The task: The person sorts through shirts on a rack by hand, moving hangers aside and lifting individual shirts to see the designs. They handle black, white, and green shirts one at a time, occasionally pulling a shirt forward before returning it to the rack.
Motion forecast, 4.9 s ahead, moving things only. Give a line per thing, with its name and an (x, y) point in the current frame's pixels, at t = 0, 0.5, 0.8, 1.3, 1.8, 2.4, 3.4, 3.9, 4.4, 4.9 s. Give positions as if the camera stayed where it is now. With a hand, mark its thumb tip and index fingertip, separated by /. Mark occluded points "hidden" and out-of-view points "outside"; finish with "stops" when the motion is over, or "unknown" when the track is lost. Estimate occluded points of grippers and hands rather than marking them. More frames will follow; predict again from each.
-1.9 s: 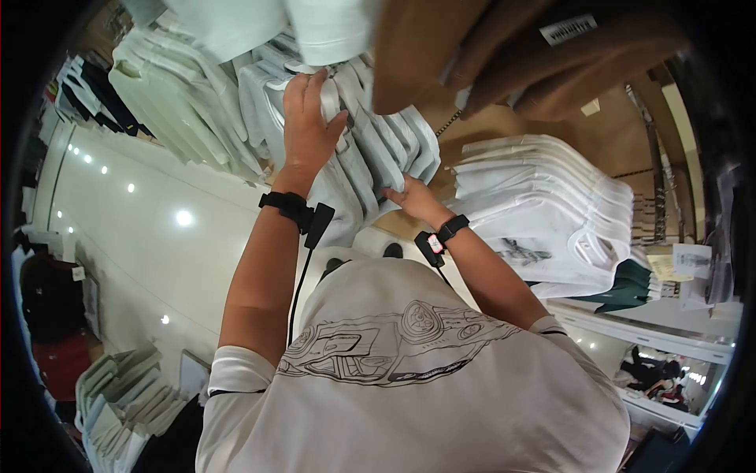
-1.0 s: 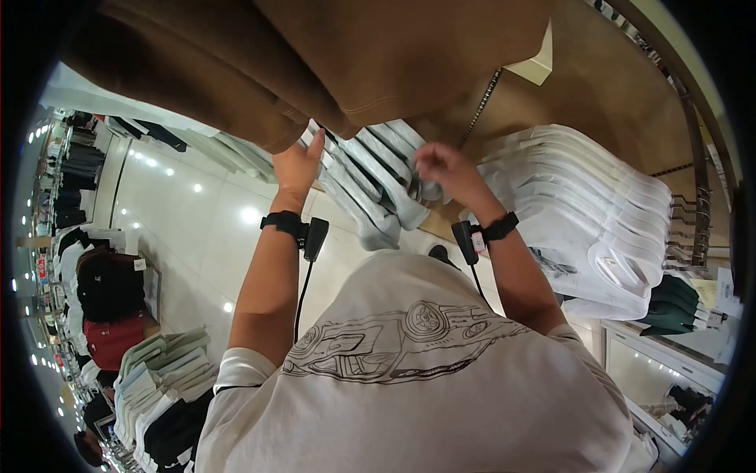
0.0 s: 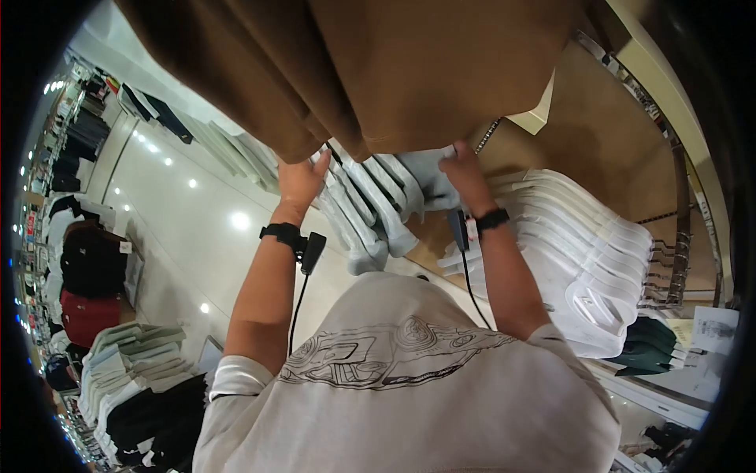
light gray shirt on a white hanger: (430, 180) (459, 233) (470, 258) (479, 270) (413, 209) (397, 167) (415, 164) (425, 165) stops
left hand: (326, 153)/(312, 133) (328, 155)/(320, 135) (378, 171)/(374, 158) (367, 166)/(377, 151) (362, 177)/(359, 164) (337, 205)/(334, 184) (290, 293)/(290, 290) (297, 296)/(297, 294) (296, 310)/(296, 308) (292, 295)/(292, 290)
right hand: (441, 161)/(442, 143) (504, 271)/(504, 250) (536, 306)/(535, 291) (545, 312)/(548, 295) (451, 221)/(451, 206) (405, 169)/(409, 142) (411, 168)/(432, 142) (418, 130)/(423, 122) stops

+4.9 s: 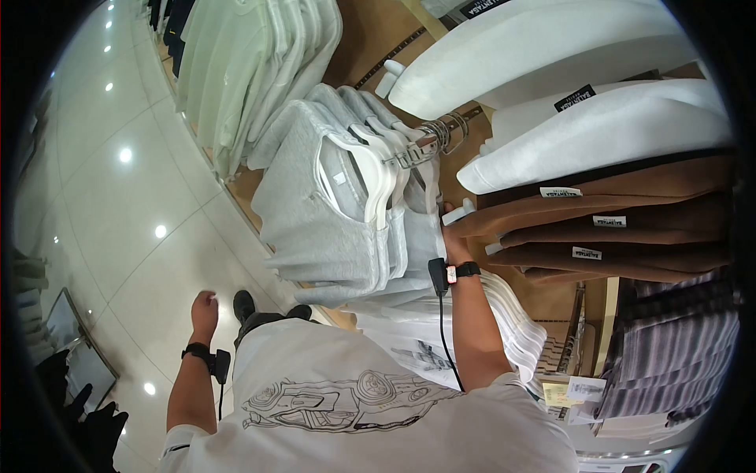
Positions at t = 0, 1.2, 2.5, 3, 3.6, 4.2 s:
light gray shirt on a white hanger: (422, 234) (402, 254) hidden hidden hidden hidden
left hand: (213, 299)/(212, 292) (376, 257)/(389, 242) (265, 369)/(257, 357) (389, 369)/(394, 359) (508, 357)/(531, 347) (508, 346)/(523, 341)
right hand: (439, 207)/(435, 205) (421, 250)/(410, 249) (328, 428)/(329, 432) (376, 413)/(374, 410) (477, 414)/(477, 410) (518, 386)/(521, 382)

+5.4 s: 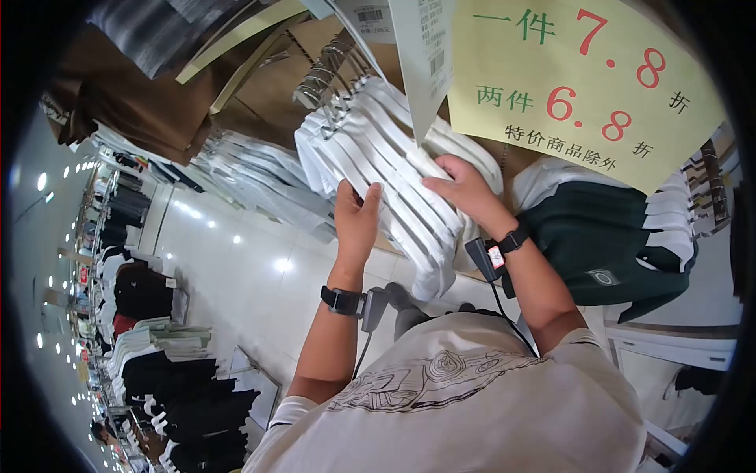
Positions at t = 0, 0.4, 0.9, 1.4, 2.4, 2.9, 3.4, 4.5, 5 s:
cream printed T-shirt on a white hanger: (435, 187) (444, 182) (461, 197) (568, 293) (461, 246) (419, 219) (416, 201) (441, 227) (403, 253)
left hand: (374, 185)/(368, 191) (368, 185)/(368, 176) (369, 186)/(368, 180) (380, 173)/(378, 179) (355, 178)/(364, 189) (359, 182)/(370, 193) (374, 182)/(382, 189) (397, 176)/(379, 169) (397, 179)/(387, 164)
right hand: (424, 182)/(427, 175) (437, 186)/(442, 176) (490, 241)/(493, 227) (631, 337)/(638, 323) (536, 266)/(540, 251) (439, 216)/(448, 200) (425, 197)/(433, 182) (466, 263)/(466, 234) (472, 172)/(469, 157)

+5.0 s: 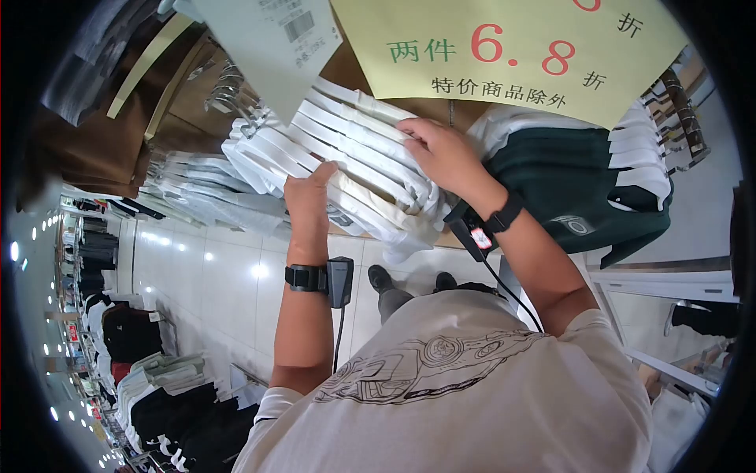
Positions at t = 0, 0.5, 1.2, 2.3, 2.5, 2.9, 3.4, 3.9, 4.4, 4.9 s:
cream printed T-shirt on a white hanger: (380, 121) (368, 136) (408, 155) (540, 302) (508, 287) (492, 261) (426, 230) (366, 183) (370, 184) (373, 180)
left hand: (333, 163)/(321, 150) (330, 156)/(324, 155) (327, 160)/(322, 160) (319, 175)/(316, 164) (320, 174)/(316, 165) (316, 180)/(309, 171) (324, 176)/(316, 165) (323, 174)/(315, 168) (329, 168)/(323, 166) (320, 168)/(298, 163)
right hand: (410, 140)/(404, 125) (355, 145)/(366, 146) (448, 192)/(457, 177) (638, 320)/(642, 290) (618, 308)/(623, 276) (606, 277)/(613, 260) (496, 268)/(502, 249) (382, 190)/(396, 169) (373, 189)/(374, 169) (390, 193)/(395, 169)

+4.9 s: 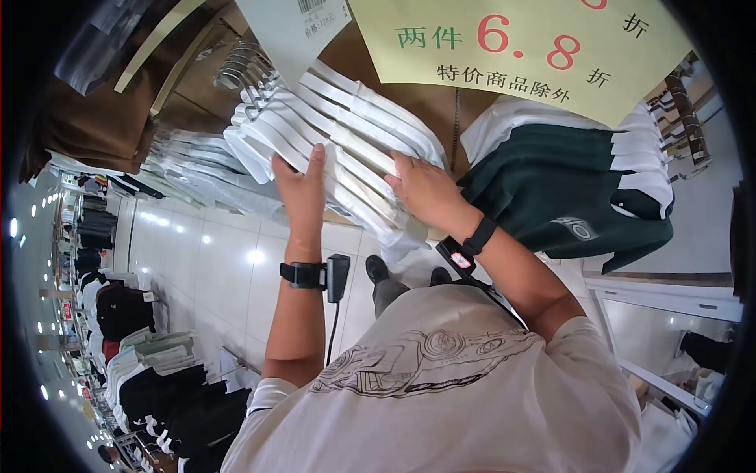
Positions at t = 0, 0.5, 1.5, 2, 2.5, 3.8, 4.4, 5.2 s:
cream T-shirt with black lettering on a white hanger: (384, 122) (384, 122) (381, 102) (398, 107) (460, 173) (490, 210) (504, 249) (471, 207)
left hand: (322, 150)/(300, 145) (359, 143)/(362, 120) (364, 147)/(359, 129) (385, 123)/(360, 101) (383, 110)/(370, 101) (365, 94)/(348, 83) (389, 121)/(359, 86) (371, 132)/(360, 86)
right hand: (390, 180)/(397, 156) (398, 185)/(401, 163) (383, 119)/(385, 97) (396, 116)/(398, 90) (514, 230)/(518, 216) (542, 250)/(546, 236) (558, 268)/(555, 250) (516, 221)/(521, 203)

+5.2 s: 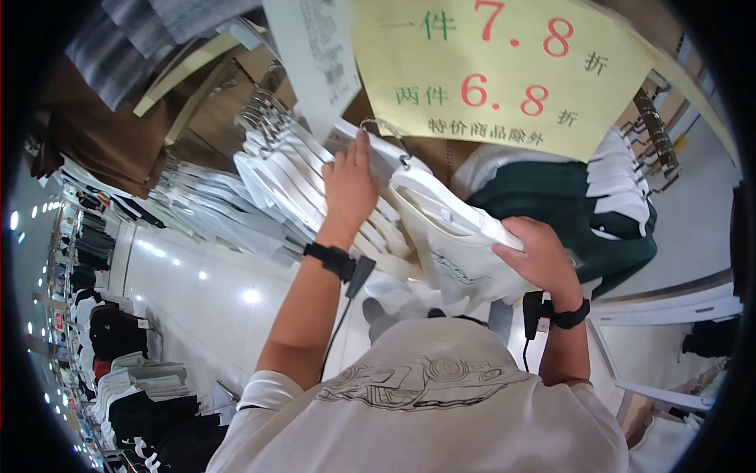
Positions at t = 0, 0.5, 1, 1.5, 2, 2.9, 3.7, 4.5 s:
cream T-shirt with black lettering on a white hanger: (458, 242) (390, 171) (389, 181) hidden hidden hidden hidden hidden
left hand: (369, 177)/(360, 135) (358, 187)/(341, 164) (368, 206)/(366, 183) (360, 346)/(356, 342) (443, 293)/(461, 284) (426, 314)/(425, 298) (452, 339)/(454, 329) (642, 192)/(628, 167)
right hand: (499, 252)/(503, 236) (387, 170)/(396, 156) (411, 195)/(416, 167) (504, 351)/(503, 351) (487, 308)/(487, 306) (501, 408)/(496, 411) (544, 385)/(538, 382) (551, 412)/(551, 412)

